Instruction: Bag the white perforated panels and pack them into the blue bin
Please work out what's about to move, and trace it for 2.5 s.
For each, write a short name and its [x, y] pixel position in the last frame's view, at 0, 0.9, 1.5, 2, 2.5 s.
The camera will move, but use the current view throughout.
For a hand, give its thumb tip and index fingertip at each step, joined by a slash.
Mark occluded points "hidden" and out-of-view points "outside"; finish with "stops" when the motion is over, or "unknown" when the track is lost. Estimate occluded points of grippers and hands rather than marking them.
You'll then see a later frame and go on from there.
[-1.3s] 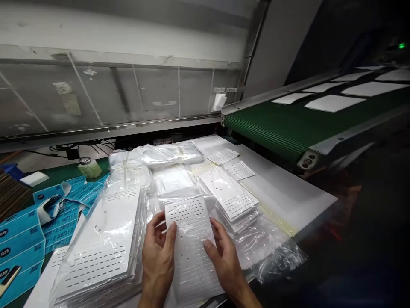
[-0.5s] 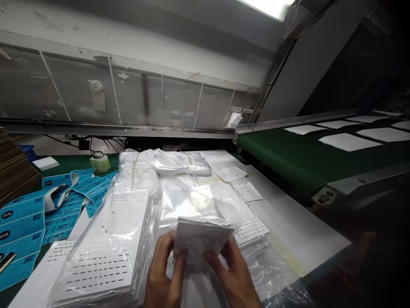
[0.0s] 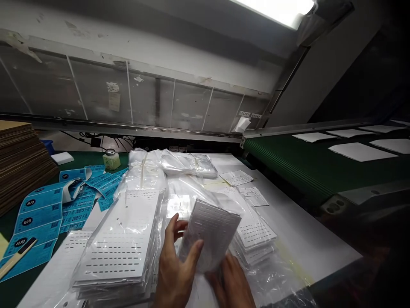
bagged white perforated panels: [209, 237] [204, 259] [226, 259] [260, 258] [259, 212]
right hand: [211, 271]/[211, 255] [209, 288]/[214, 264] outside [280, 302]/[277, 260] [275, 207]/[267, 209]

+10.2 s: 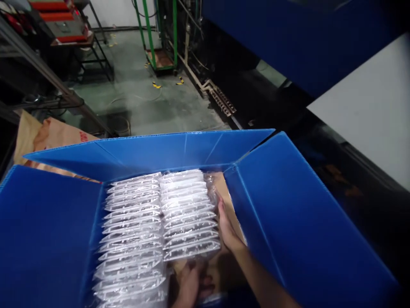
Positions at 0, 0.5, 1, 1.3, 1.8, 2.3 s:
left hand: [203, 257]/[200, 258] outside unknown

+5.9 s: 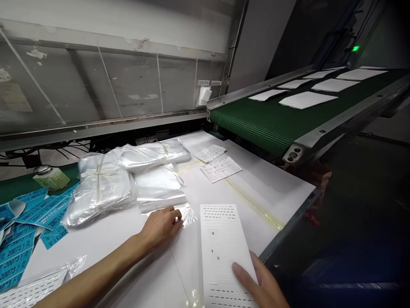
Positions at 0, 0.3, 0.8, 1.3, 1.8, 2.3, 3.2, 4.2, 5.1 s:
white perforated panel: [224, 255] [228, 258] [200, 224] [189, 227] [189, 227] [218, 246] [184, 233] [185, 263] [174, 250]
clear plastic bag: [176, 216] [175, 212] [167, 219] [163, 220] [167, 220] [175, 235] [167, 240] [177, 229] [170, 226]
left hand: [180, 221]/[178, 224] [177, 216]/[177, 221] [178, 213]/[173, 215] [183, 213]/[184, 222] [156, 210]/[157, 217] [177, 219]/[171, 233] [167, 215]/[167, 225] [172, 206]/[173, 213] [156, 200]/[145, 184]
right hand: [241, 257]/[233, 246] [246, 260]/[234, 248] [208, 223]/[202, 213] [192, 220]/[187, 220] [194, 219]/[190, 218] [236, 234]/[231, 224] [188, 228]/[182, 240] [196, 292]/[188, 290] [184, 259]/[200, 210]

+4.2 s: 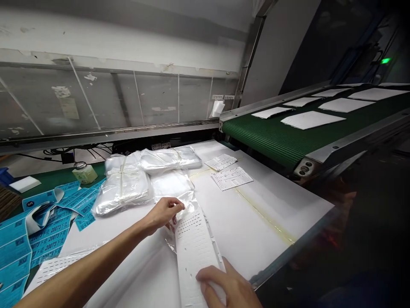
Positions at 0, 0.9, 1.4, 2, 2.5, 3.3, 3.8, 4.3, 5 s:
white perforated panel: [195, 257] [186, 242] [159, 232] [158, 243] [154, 244] [149, 229] [124, 260] [116, 272] [116, 272]
clear plastic bag: [189, 227] [183, 221] [159, 232] [161, 243] [158, 243] [152, 247] [126, 259] [116, 272] [116, 272]
white perforated panel: [271, 112] [271, 112] [271, 112] [271, 112] [271, 112] [271, 112] [271, 112] [271, 112] [260, 113]
white perforated panel: [311, 120] [311, 120] [311, 120] [311, 120] [311, 120] [311, 120] [311, 120] [311, 120] [287, 123]
left hand: [186, 204]/[186, 212] [174, 198]/[164, 184] [152, 196]/[153, 189] [136, 246]/[135, 226] [137, 253]/[135, 226] [119, 239]/[135, 232] [78, 307]/[104, 270] [130, 228]/[133, 206] [262, 119]/[258, 115]
right hand: [206, 281]/[198, 281] [196, 249]/[211, 211] [175, 234]/[182, 209] [163, 245]/[162, 235] [158, 243]/[170, 210] [146, 294]/[151, 286] [134, 263]/[132, 244] [149, 237]/[153, 229] [278, 129]/[287, 118]

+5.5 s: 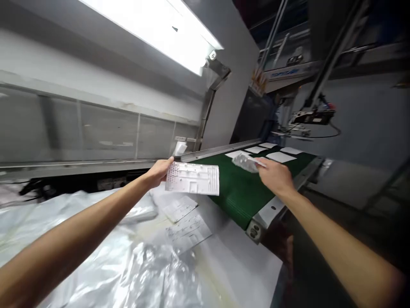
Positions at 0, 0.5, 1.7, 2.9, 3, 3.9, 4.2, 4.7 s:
clear plastic bag: [160, 274] [160, 274] [160, 274] [141, 303] outside outside outside [89, 289]
white perforated panel: [247, 163] hidden hidden outside outside [104, 301] outside outside
left hand: [176, 157]/[178, 167] outside outside outside outside outside outside/[62, 306] [62, 275]/[74, 264]

